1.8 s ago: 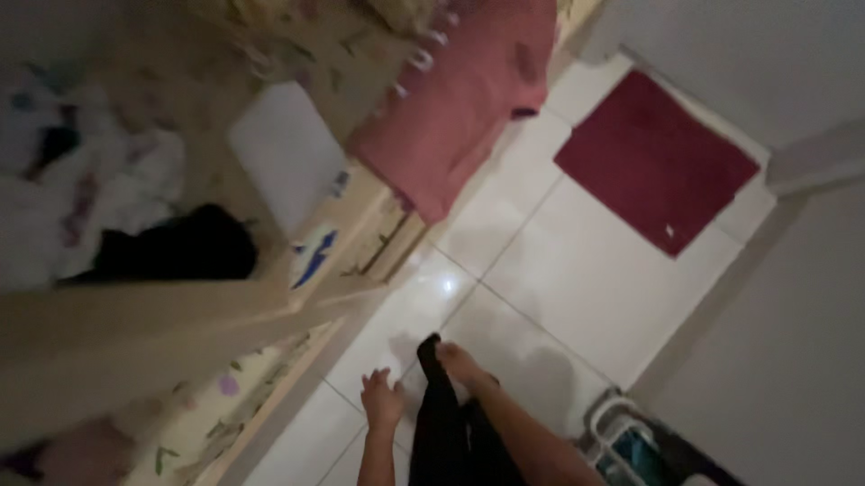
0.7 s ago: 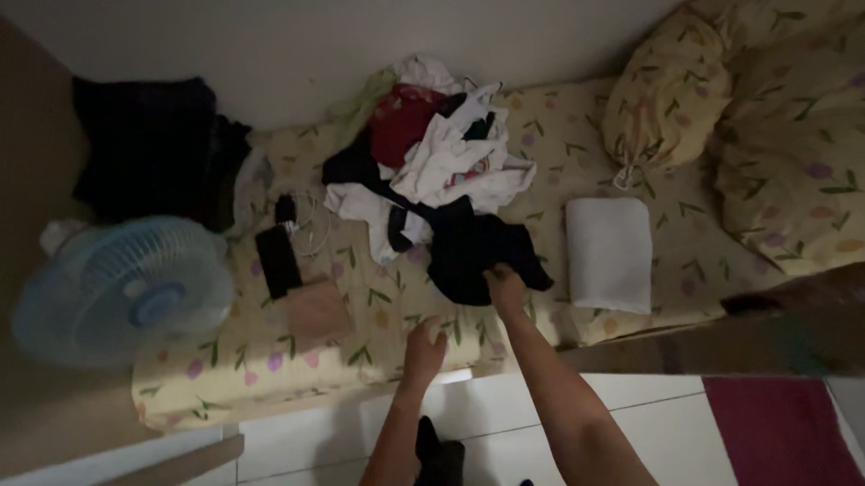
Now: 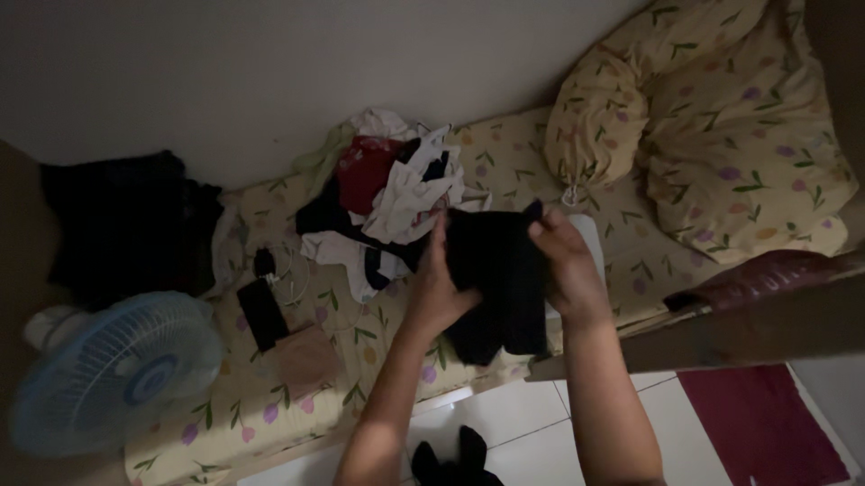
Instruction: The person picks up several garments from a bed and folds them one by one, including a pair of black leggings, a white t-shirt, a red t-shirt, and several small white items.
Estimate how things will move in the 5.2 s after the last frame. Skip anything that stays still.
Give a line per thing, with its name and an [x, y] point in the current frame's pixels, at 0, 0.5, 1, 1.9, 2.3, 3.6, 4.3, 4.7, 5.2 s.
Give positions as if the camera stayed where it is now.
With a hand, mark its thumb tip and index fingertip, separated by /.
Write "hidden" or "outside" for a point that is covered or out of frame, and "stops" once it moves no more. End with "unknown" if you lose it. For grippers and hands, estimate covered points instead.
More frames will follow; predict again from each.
black leggings: [497, 281] [510, 263] [494, 308] [387, 297] [350, 276] [393, 276] [503, 394] outside outside
left hand: [472, 287]/[433, 222] [527, 355]/[491, 252] [438, 243]/[443, 237] [170, 231]/[166, 236] [96, 249]/[62, 241] [162, 267]/[174, 258] [387, 281]/[396, 282] [401, 239]/[407, 237] [634, 362]/[616, 363]
right hand: [539, 228]/[528, 207] [513, 223]/[513, 203] [491, 252]/[495, 232] [555, 260]/[556, 256] [606, 205]/[609, 194] [665, 178]/[673, 174] [616, 344]/[615, 348] outside outside

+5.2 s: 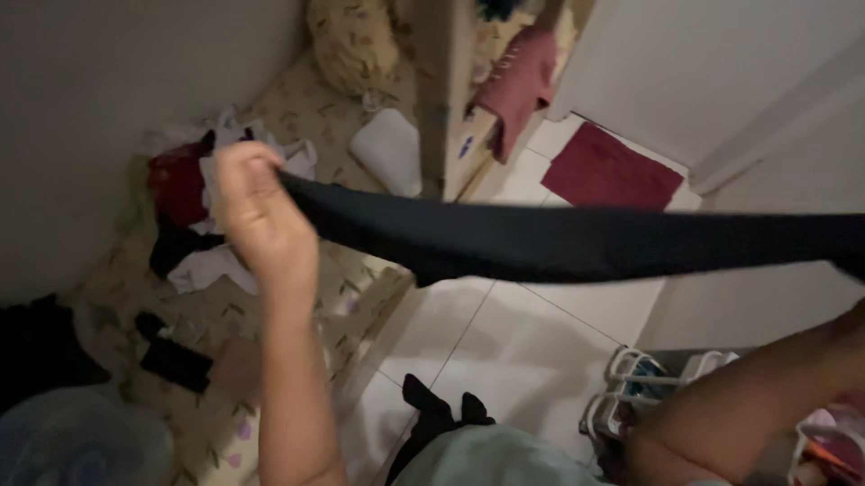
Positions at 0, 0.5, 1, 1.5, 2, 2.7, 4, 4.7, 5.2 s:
black leggings: [554, 244] [572, 268] [527, 291] [534, 299] [494, 279] [532, 280] [630, 335] [639, 255] [602, 221]
left hand: [240, 156]/[269, 172] [298, 180]/[303, 180] [231, 209]/[248, 215] [520, 282]/[530, 233] [460, 266]/[458, 261] [314, 309]/[312, 309] [381, 423]/[365, 417] [433, 353]/[421, 348] [442, 365]/[435, 377]
right hand: [850, 214]/[841, 206] outside [813, 273]/[805, 274] [532, 282]/[532, 285] [597, 272]/[597, 266] [775, 216]/[770, 205] outside outside unknown

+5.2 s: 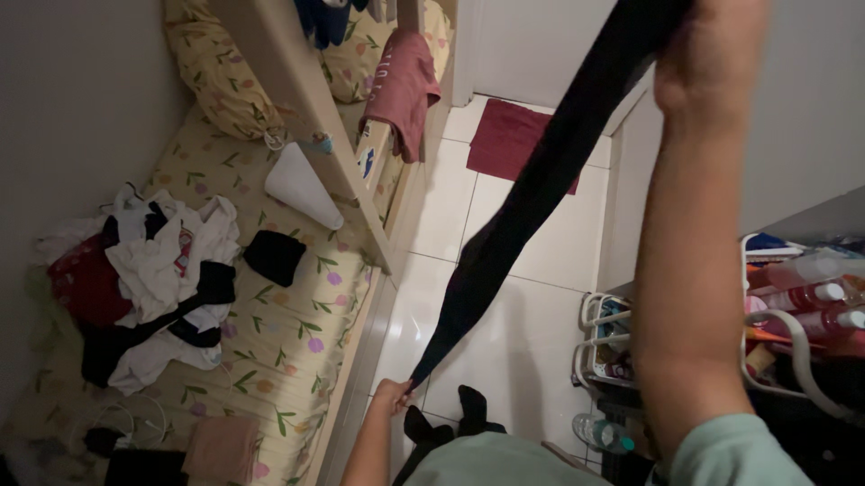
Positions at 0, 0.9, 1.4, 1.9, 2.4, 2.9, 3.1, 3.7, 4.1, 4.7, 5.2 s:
black leggings: [530, 196] [483, 218] [558, 212] [588, 233] [569, 253] [530, 305] [512, 341] [451, 280] [465, 304] [464, 326] [453, 318]
left hand: [415, 375]/[411, 388] [386, 362]/[380, 367] [305, 405]/[309, 399] [279, 353]/[285, 347] [239, 362]/[232, 356] [196, 386]/[186, 376] [201, 379]/[197, 372] [400, 304]/[398, 301] [443, 290]/[440, 293] [446, 286]/[438, 286] [448, 289]/[440, 283]

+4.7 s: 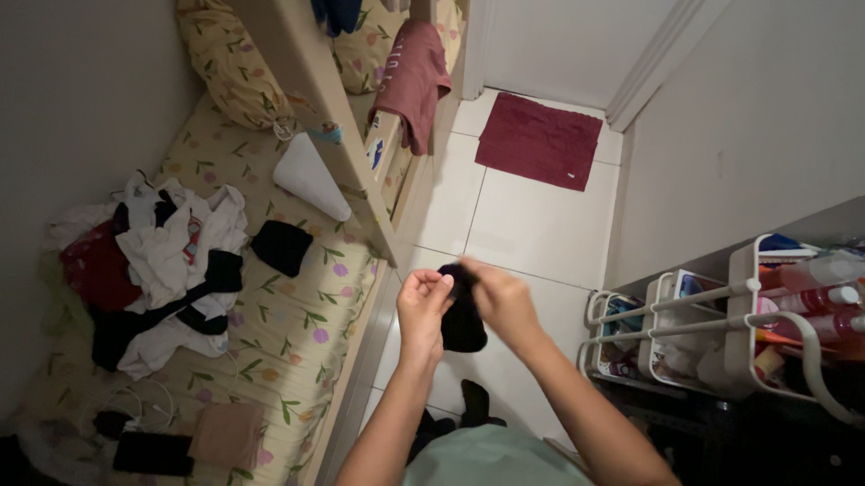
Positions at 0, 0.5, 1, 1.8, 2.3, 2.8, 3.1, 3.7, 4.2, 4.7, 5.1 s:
black leggings: [462, 317] [453, 309] [531, 280] [442, 265] [428, 312] [425, 328] [446, 308] [458, 255] [418, 258] [452, 360] [449, 331]
left hand: [447, 277]/[438, 277] [449, 279]/[441, 274] [426, 324]/[426, 311] [304, 257]/[302, 242] [380, 218]/[372, 208] [420, 245]/[425, 236] [414, 260]/[433, 243] [394, 272]/[388, 246] [339, 247]/[338, 223] [389, 289]/[435, 273] [375, 293]/[426, 280]
right hand: [477, 282]/[463, 259] [465, 284]/[458, 266] [647, 199]/[645, 194] [703, 265]/[696, 261] [487, 366]/[498, 373] [459, 286]/[452, 283] [478, 250]/[473, 247] [544, 209]/[535, 204] [505, 208]/[497, 188] [547, 394]/[524, 412] [528, 250]/[505, 269]

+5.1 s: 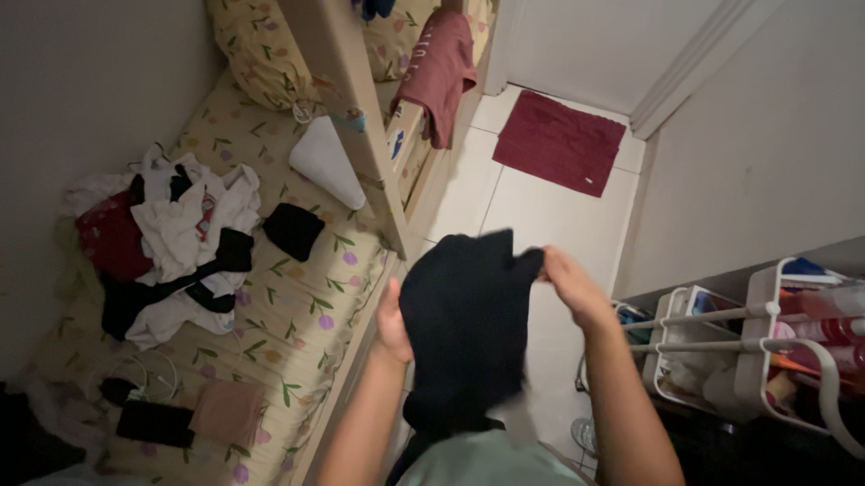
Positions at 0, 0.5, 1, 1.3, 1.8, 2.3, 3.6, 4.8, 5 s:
black leggings: [466, 324] [376, 305] [210, 323] [160, 299] [306, 338] [281, 313] [345, 156] [326, 173] [326, 173]
white t-shirt with red print: [178, 229] [178, 229] [178, 229] [178, 229] [178, 229] [178, 229] [178, 229] [49, 247] [34, 255]
left hand: [394, 281]/[446, 271] [340, 295]/[362, 279] [172, 294]/[177, 300] [202, 348]/[209, 374] [343, 400]/[338, 404] [263, 330]/[259, 330] [313, 267]/[303, 265] [209, 296]/[187, 302] [150, 281]/[127, 278]
right hand: [552, 247]/[526, 264] [439, 273]/[423, 266] [263, 256]/[259, 249] [275, 299]/[277, 288] [388, 358]/[395, 355] [330, 272]/[331, 270] [383, 178]/[417, 167] [182, 255]/[181, 245] [155, 249]/[151, 245]

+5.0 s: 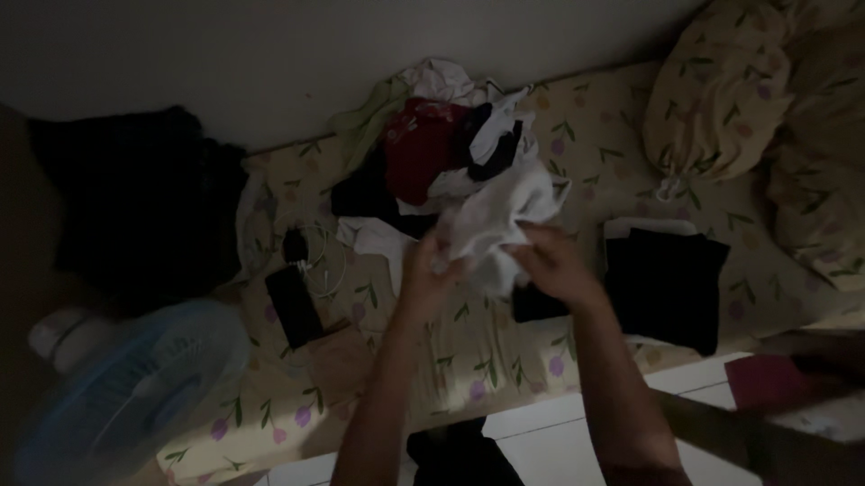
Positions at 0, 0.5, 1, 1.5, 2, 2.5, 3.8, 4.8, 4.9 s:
white t-shirt with red print: [497, 227] [442, 485] outside outside [454, 420] [439, 413] outside outside outside
left hand: [464, 254]/[444, 222] [380, 324]/[379, 317] [456, 404]/[468, 388] [350, 369]/[309, 326] [398, 469]/[413, 464] [364, 405]/[363, 390] [412, 393]/[414, 367] [327, 410]/[321, 396] [309, 405]/[310, 386]
right hand: [508, 242]/[505, 232] [543, 304]/[533, 281] [491, 406]/[486, 377] [608, 377]/[601, 351] [558, 416]/[549, 408] [570, 373]/[573, 350] [520, 438]/[513, 420] [626, 402]/[620, 387] [627, 405]/[620, 396]

